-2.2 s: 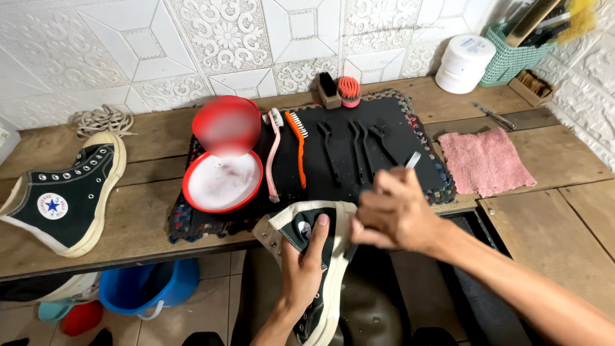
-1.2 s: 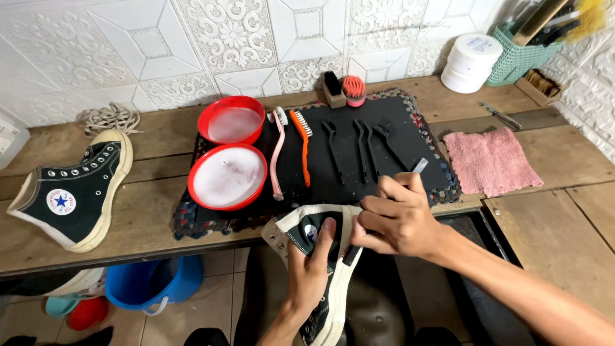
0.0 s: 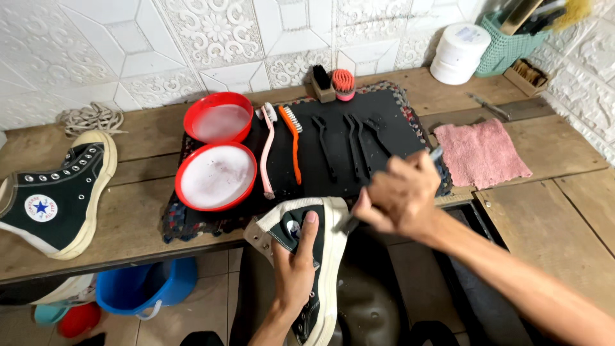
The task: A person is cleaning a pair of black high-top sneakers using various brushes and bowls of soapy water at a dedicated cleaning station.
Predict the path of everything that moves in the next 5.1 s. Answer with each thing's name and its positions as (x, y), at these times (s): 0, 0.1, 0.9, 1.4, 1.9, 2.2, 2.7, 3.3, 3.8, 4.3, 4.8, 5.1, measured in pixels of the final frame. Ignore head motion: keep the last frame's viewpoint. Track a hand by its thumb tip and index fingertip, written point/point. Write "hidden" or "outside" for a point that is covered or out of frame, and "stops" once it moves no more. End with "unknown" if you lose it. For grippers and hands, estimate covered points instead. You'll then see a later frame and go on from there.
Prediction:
black high-top sneaker: (312, 264) (312, 263) (312, 263) (312, 265) (308, 259) (297, 251) (299, 242) (292, 244) (303, 241) (303, 242) (299, 235) (310, 228)
black detail brush with white bristles: (388, 190) (377, 219) (378, 221) (386, 195) (371, 226) (359, 224) (347, 240) (334, 241) (369, 181) (372, 171) (359, 149) (319, 87)
left hand: (310, 214)/(316, 219) (314, 213)/(316, 230) (314, 213)/(307, 199) (315, 215)/(318, 228) (308, 205)/(303, 192) (288, 196)/(262, 172) (287, 240)/(283, 196) (282, 212)/(269, 181) (302, 185)/(298, 181) (303, 181)/(302, 181) (309, 179)/(293, 172) (320, 202)/(303, 179)
right hand: (361, 180)/(385, 205) (351, 210)/(373, 227) (348, 216)/(373, 230) (360, 181)/(385, 206) (343, 222)/(367, 239) (339, 212)/(350, 208) (325, 248)/(308, 235) (318, 245)/(310, 231) (337, 199)/(352, 192) (336, 197)/(352, 191) (326, 185)/(338, 177) (292, 109)/(295, 79)

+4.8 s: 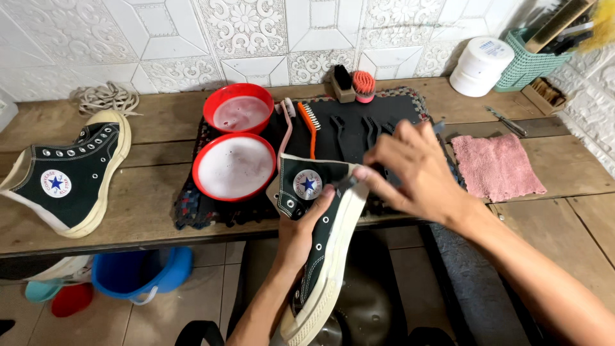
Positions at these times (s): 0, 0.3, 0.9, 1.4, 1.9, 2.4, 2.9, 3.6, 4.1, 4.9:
black high-top sneaker: (319, 237) (331, 231) (327, 215) (329, 221) (332, 227) (326, 232) (321, 227) stops
black detail brush with white bristles: (389, 157) (354, 93) (264, 102) (259, 142) (277, 141) (326, 115) (394, 173) (390, 205) (371, 242) (370, 238)
left hand: (336, 183)/(316, 174) (345, 207)/(327, 181) (338, 203)/(326, 178) (343, 203)/(335, 181) (344, 212)/(333, 185) (338, 205)/(286, 165) (334, 187)/(320, 168) (341, 175)/(328, 165) (347, 179)/(334, 169) (346, 181)/(335, 171)
right hand: (353, 189)/(364, 182) (324, 111)/(330, 83) (263, 108)/(260, 107) (264, 144)/(251, 134) (284, 141)/(271, 139) (339, 125)/(313, 116) (360, 201)/(371, 185) (353, 243)/(370, 229) (347, 256)/(370, 244) (355, 232)/(376, 224)

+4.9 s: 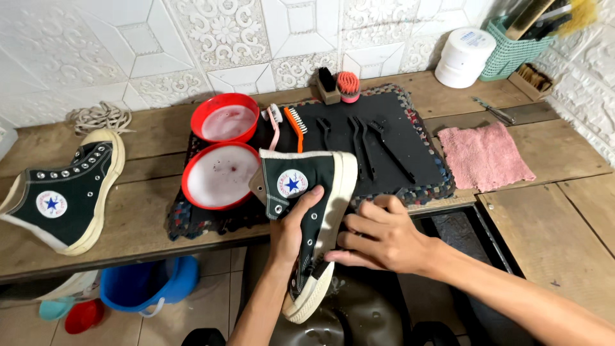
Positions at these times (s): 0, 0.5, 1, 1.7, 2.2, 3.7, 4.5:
black high-top sneaker: (309, 225) (314, 230) (312, 227) (310, 222) (304, 226) (310, 236) (317, 245)
black detail brush with white bristles: (354, 235) (389, 177) (378, 191) (354, 243) (360, 232) (381, 196) (380, 171)
right hand: (338, 230)/(360, 221) (354, 196)/(376, 190) (339, 225)/(365, 221) (329, 248)/(352, 240) (331, 238)/(356, 232) (352, 200)/(378, 198) (352, 181)/(379, 183)

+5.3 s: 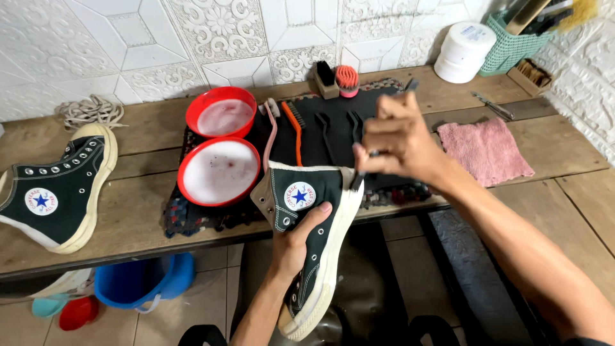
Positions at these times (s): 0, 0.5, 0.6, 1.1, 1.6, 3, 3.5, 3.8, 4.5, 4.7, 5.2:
black high-top sneaker: (312, 238) (312, 237) (308, 239) (305, 235) (304, 236) (295, 224) (292, 226) (292, 222) (295, 234) stops
black detail brush with white bristles: (383, 136) (380, 130) (369, 157) (367, 151) (366, 153) (360, 207) (356, 221) (367, 196) (386, 173) (379, 172) (375, 186)
left hand: (331, 199)/(324, 188) (330, 201)/(322, 190) (330, 197)/(323, 189) (327, 193)/(322, 187) (325, 191)/(319, 185) (308, 183)/(302, 176) (296, 182)/(290, 173) (291, 181)/(284, 171) (301, 185)/(294, 172) (297, 179)/(293, 174) (294, 180)/(291, 180)
right hand: (344, 170)/(373, 174) (342, 168)/(369, 172) (337, 161)/(367, 168) (334, 149)/(364, 161) (332, 147)/(360, 156) (324, 221)/(350, 235) (327, 225)/(350, 238) (333, 213)/(357, 228) (346, 188)/(370, 204) (344, 190)/(364, 204) (342, 192)/(363, 206)

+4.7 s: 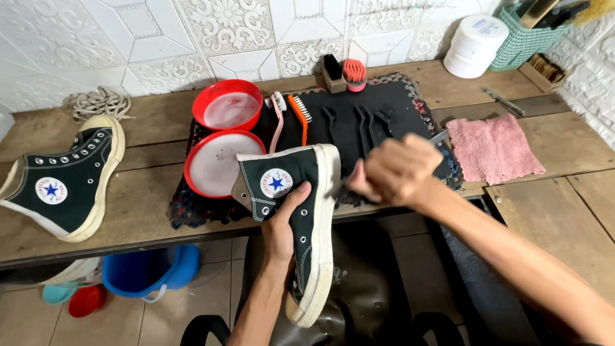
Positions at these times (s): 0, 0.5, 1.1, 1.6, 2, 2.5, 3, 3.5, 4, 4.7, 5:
black high-top sneaker: (299, 223) (300, 225) (298, 220) (290, 215) (295, 216) (297, 221) (288, 216) (288, 218) (281, 227) (287, 227) (290, 229)
black detail brush with white bristles: (389, 165) (385, 180) (385, 177) (355, 228) (356, 227) (385, 157) (367, 163) (366, 182) (386, 81) (350, 127) (345, 130)
black detail brush: (361, 135) (361, 135) (361, 135) (361, 135) (361, 135) (361, 135) (361, 135) (361, 135) (361, 135) (361, 135) (348, 125)
left hand: (306, 171)/(302, 166) (304, 172)/(300, 172) (303, 173)/(298, 172) (296, 165)/(293, 165) (301, 170)/(298, 174) (300, 171)/(297, 171) (289, 165)/(286, 163) (287, 174)/(284, 164) (277, 186)/(275, 179) (291, 195)/(283, 181) (294, 197)/(287, 186)
right hand: (353, 183)/(373, 198) (352, 185)/(372, 200) (351, 187)/(372, 201) (335, 214)/(357, 227) (326, 228)/(348, 241) (354, 163)/(372, 178) (338, 176)/(360, 192) (332, 192)/(357, 207) (384, 79)/(386, 83) (346, 127)/(358, 135) (362, 135)/(375, 141)

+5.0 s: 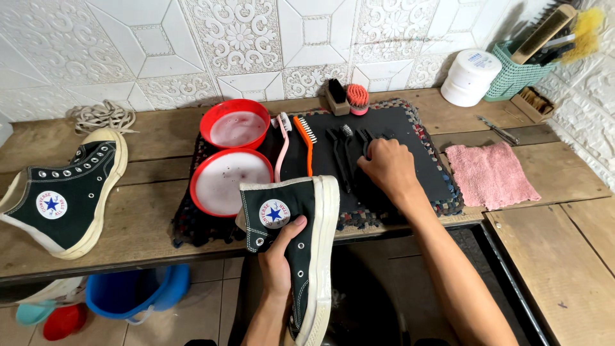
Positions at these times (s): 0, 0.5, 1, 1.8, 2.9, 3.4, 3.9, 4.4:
black high-top sneaker: (298, 253) (298, 254) (296, 254) (295, 256) (301, 238) (299, 240) (300, 246) (303, 258)
black detail brush: (366, 154) (242, 106) (158, 155) hidden (394, 250) (392, 241) (401, 239) hidden
left hand: (302, 220)/(295, 209) (302, 228)/(291, 208) (302, 235)/(293, 213) (301, 231)/(291, 207) (301, 194)/(300, 204) (303, 199)/(297, 197) (304, 209)/(292, 192) (309, 223)/(301, 206)
right hand: (365, 159)/(377, 165) (280, 106)/(280, 106) (258, 151)/(261, 144) (335, 145)/(319, 136) (358, 244)/(356, 237) (351, 249)/(356, 236) (358, 225)/(363, 218) (388, 157)/(411, 186)

